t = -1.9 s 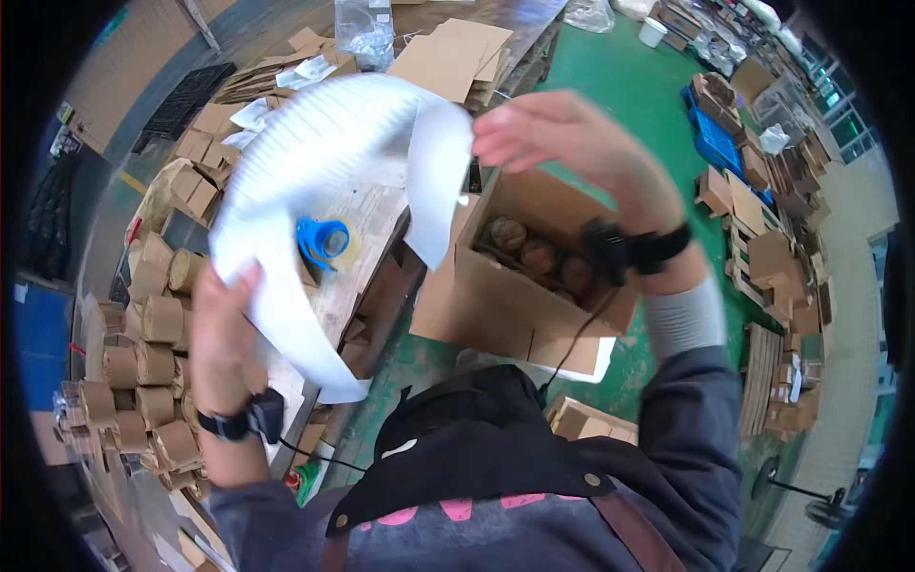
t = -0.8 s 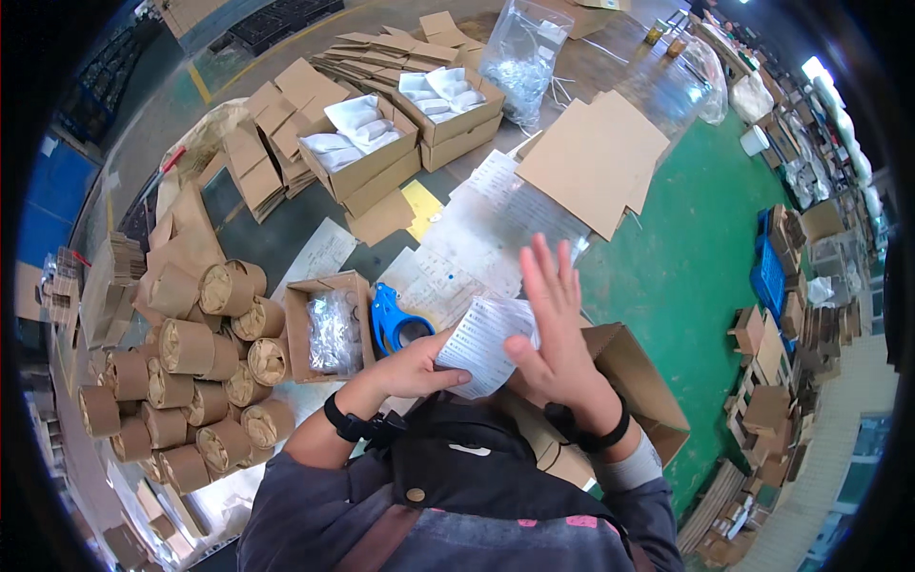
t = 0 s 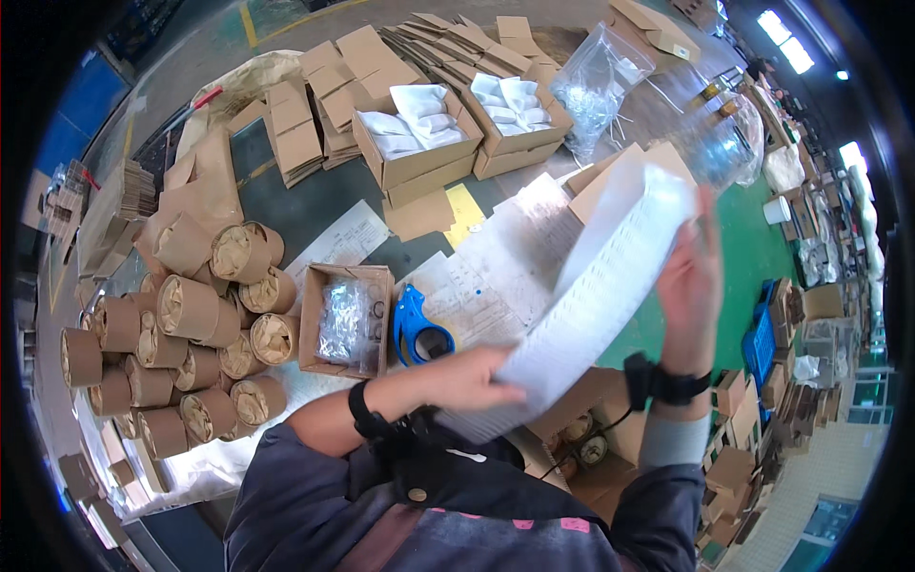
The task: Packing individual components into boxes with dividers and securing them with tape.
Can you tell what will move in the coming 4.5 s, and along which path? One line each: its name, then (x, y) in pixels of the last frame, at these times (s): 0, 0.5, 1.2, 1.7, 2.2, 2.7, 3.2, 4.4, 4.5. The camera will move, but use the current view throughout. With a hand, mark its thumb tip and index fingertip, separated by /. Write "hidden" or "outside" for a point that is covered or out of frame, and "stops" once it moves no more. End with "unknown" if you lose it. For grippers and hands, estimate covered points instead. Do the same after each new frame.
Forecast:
long white label strip: (608, 272) (529, 209) (517, 212) stops
small cardboard box of white pouches: (415, 132) (415, 132) (411, 126) (531, 348) (527, 350) (512, 338) stops
left hand: (517, 406)/(543, 363) (513, 251)/(493, 227) (380, 175)/(378, 150) (475, 337)/(514, 301) (477, 317)/(504, 314) (483, 289)/(515, 291) (488, 374)/(494, 339) (576, 470)/(563, 435) (578, 472)/(569, 432)
right hand: (695, 224)/(697, 187) (586, 160)/(617, 139) (475, 136)/(477, 148) (573, 391)/(576, 368) (545, 393)/(561, 375) (507, 392)/(500, 392) (526, 367)/(527, 357) (580, 449)/(566, 430) (579, 459)/(568, 435)

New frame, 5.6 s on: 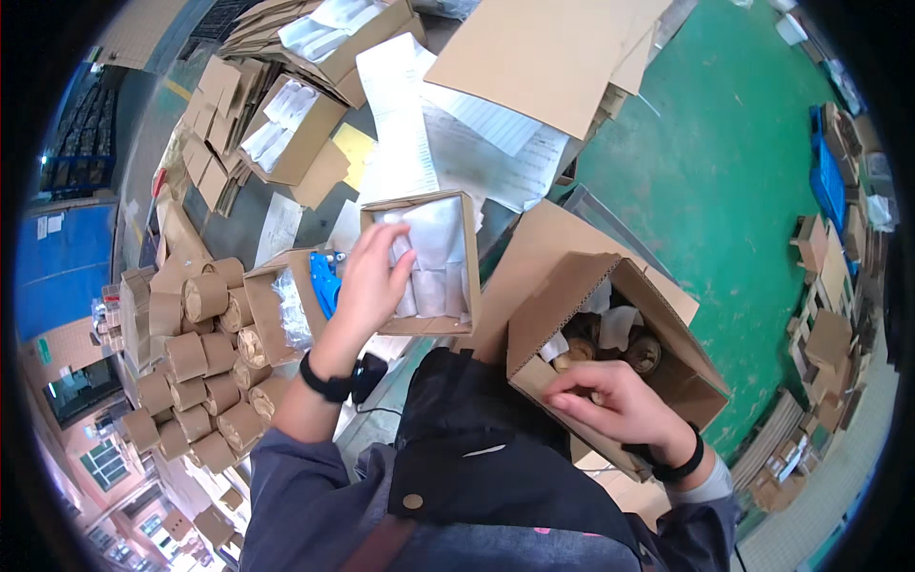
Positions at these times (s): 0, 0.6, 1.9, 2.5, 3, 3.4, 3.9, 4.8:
long white label strip: (396, 122) (396, 122) (396, 122) (396, 122) (396, 122) (396, 122) (396, 122) (397, 226)
white wrapped pouch: hidden (439, 254) (648, 353) stops
white wrapped pouch: hidden hidden hidden (407, 240) (547, 354) (610, 375) hidden hidden
left hand: (419, 263)/(410, 239) (416, 271)/(411, 238) (529, 388)/(529, 372) (396, 260)/(386, 216) (530, 388)/(529, 326) (390, 259)/(376, 230) (419, 157)/(382, 156) (333, 195)/(373, 170)
right hand: (560, 400)/(553, 382) (457, 269)/(448, 258) (569, 375)/(580, 360) (574, 362)/(581, 333) (534, 418)/(572, 333) (608, 397)/(619, 387) (471, 275)/(500, 254) (436, 347)/(467, 231)

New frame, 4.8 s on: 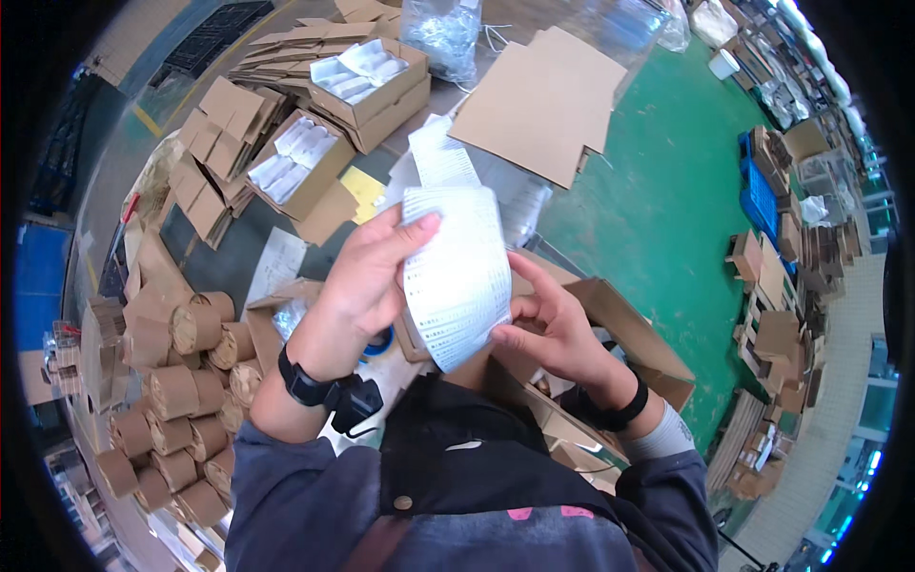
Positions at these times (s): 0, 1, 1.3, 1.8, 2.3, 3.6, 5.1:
long white label strip: (455, 250) (498, 298) (500, 297) (524, 318) (500, 305) (491, 332) (520, 355)
left hand: (429, 215)/(444, 203) (481, 388)/(491, 371) (497, 412)/(477, 371) (536, 400)/(537, 382) (504, 390)/(511, 381) (505, 412)/(508, 397) (547, 438)/(540, 404)
right hand: (500, 340)/(512, 254) (586, 364)/(582, 358) (528, 352)/(529, 339) (581, 406)/(574, 386) (578, 351)/(574, 346) (572, 375)/(572, 371) (580, 428)/(569, 406)

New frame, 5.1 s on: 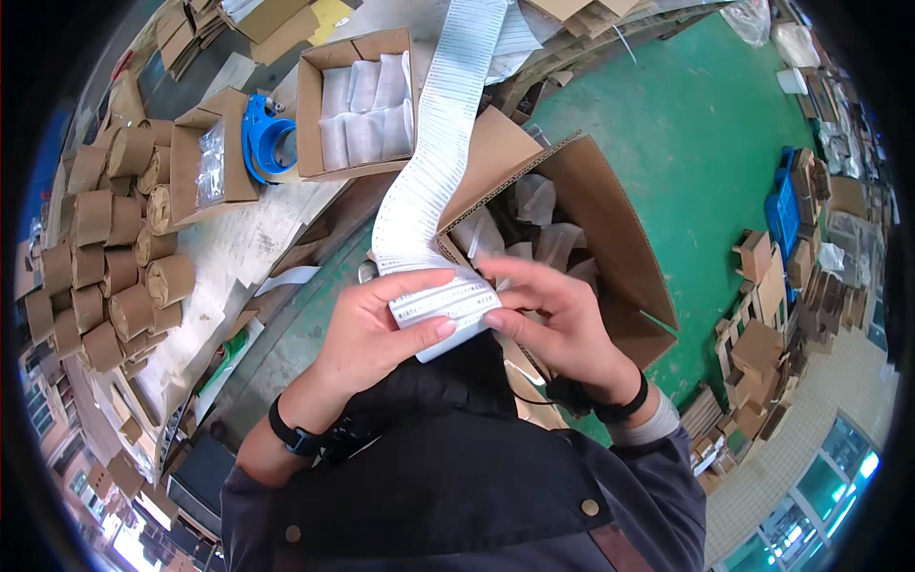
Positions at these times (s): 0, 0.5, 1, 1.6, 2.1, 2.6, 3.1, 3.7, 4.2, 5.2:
long white label strip: (429, 179) (420, 171) (413, 189) (417, 175) (398, 185) (407, 181) (405, 184) (405, 178) (412, 82) (191, 63)
white wrapped pouch: (537, 310) (537, 310) (537, 310) (537, 310) (537, 310) (537, 310) (530, 318) (531, 313) (548, 327) hidden
left hand: (443, 320)/(447, 265) (380, 256)/(411, 241) (436, 310)/(432, 247) (363, 248)/(400, 235) (353, 262)/(390, 251) (356, 263)/(392, 256) (356, 264)/(394, 260) (364, 257)/(399, 255) outside/(408, 0) (182, 98)/(179, 85)
right hand: (498, 320)/(488, 279) (544, 313)/(542, 303) (507, 278)/(495, 238) (587, 283)/(586, 281) (561, 299)/(570, 286) (545, 308)/(537, 294) (540, 327)/(537, 311) (538, 313)/(539, 306) (595, 272)/(595, 264) (547, 236)/(551, 204)

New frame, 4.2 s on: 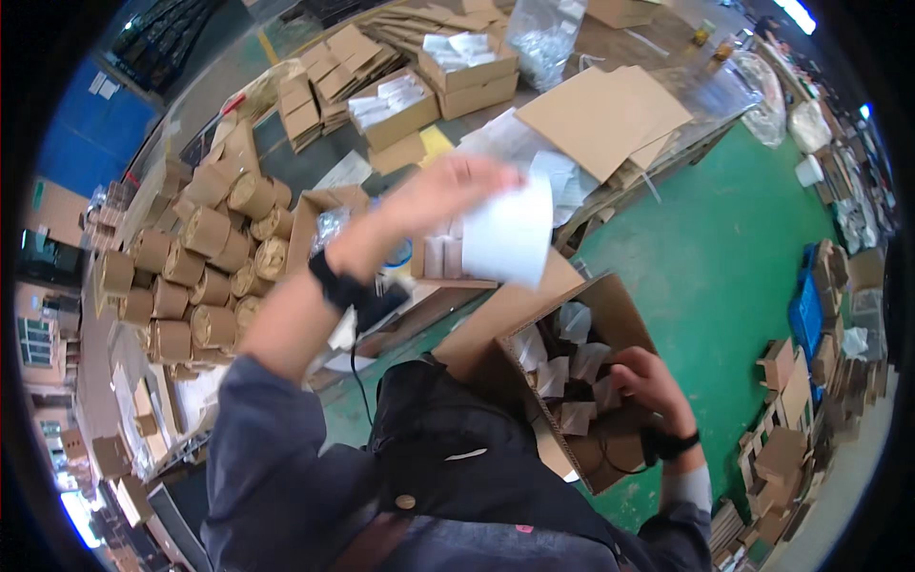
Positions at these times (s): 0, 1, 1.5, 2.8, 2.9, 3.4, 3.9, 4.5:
long white label strip: (508, 229) (321, 145) (334, 145) stops
bunch of clear bags with rings: hidden hidden (343, 232) (561, 352) (559, 342) (553, 346) (545, 350) (507, 325)
small clear bag with ring: hidden hidden hidden (581, 366) (599, 390) (616, 388) stops
small clear bag with ring: hidden hidden hidden hidden hidden (562, 375) (598, 357) (598, 357)
small clear bag with ring: hidden hidden hidden hidden hidden hidden (567, 341) (582, 317)
left hand: (505, 175)/(515, 177) (313, 173)/(309, 159) (349, 227)/(340, 220) (580, 360)/(578, 351) (581, 360)/(578, 351) (573, 357)/(576, 348) (571, 347)/(573, 343) (536, 332)/(537, 324)
right hand: (615, 375)/(616, 370) (581, 335)/(584, 316) (530, 354)/(536, 338) (578, 384)/(580, 383) (601, 396)/(603, 394) (586, 368)/(576, 372) (583, 349)/(574, 359) (541, 340)/(537, 344)

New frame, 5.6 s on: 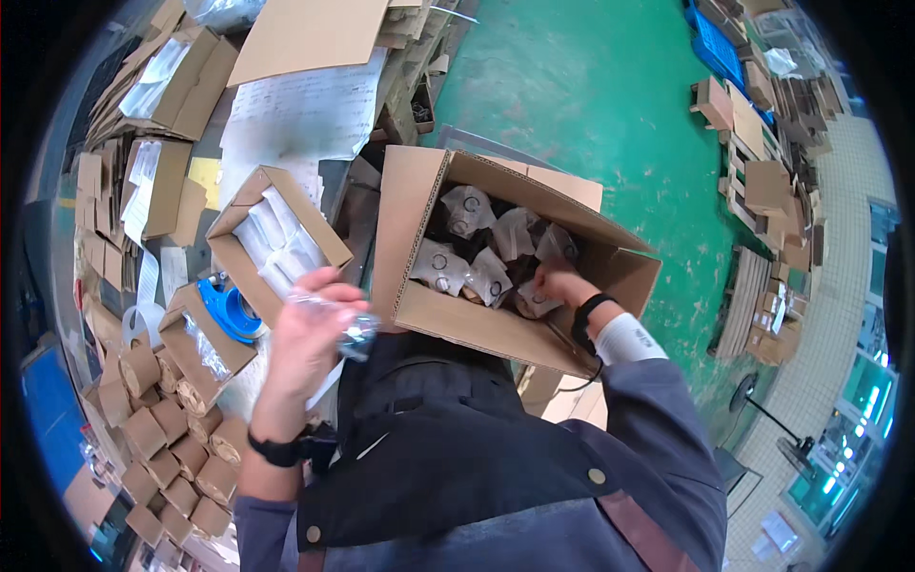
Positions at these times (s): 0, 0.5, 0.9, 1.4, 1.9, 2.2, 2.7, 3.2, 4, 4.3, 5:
bunch of clear bags with rings: (340, 323) (204, 342) hidden hidden hidden hidden hidden hidden hidden hidden hidden
flat cardboard sheet: (307, 36) (307, 36) (276, 18) (556, 233) (526, 243) (512, 232) (488, 266) (494, 255) hidden hidden (414, 303)
folded cardboard divider: hidden hidden hidden hidden hidden hidden hidden (77, 316) (83, 280) (77, 277) hidden
left hand: (346, 315)/(336, 280) (189, 340)/(160, 337) (293, 77)/(298, 36) (337, 225)/(366, 116) (317, 302)/(323, 268) (330, 332)/(333, 310) (314, 363)/(313, 341) (144, 318)/(147, 310) (106, 257)/(103, 271) (99, 262)/(97, 262) (98, 297)/(73, 272)
right hand: (536, 290)/(536, 287) (546, 261)/(551, 241) (545, 332)/(548, 302) (689, 349)/(695, 290) (561, 285)/(548, 258) (576, 277)/(557, 253) (491, 307)/(473, 254) (485, 282)/(482, 261) (699, 329)/(706, 317) (687, 318)/(694, 311) (505, 332)/(547, 224)

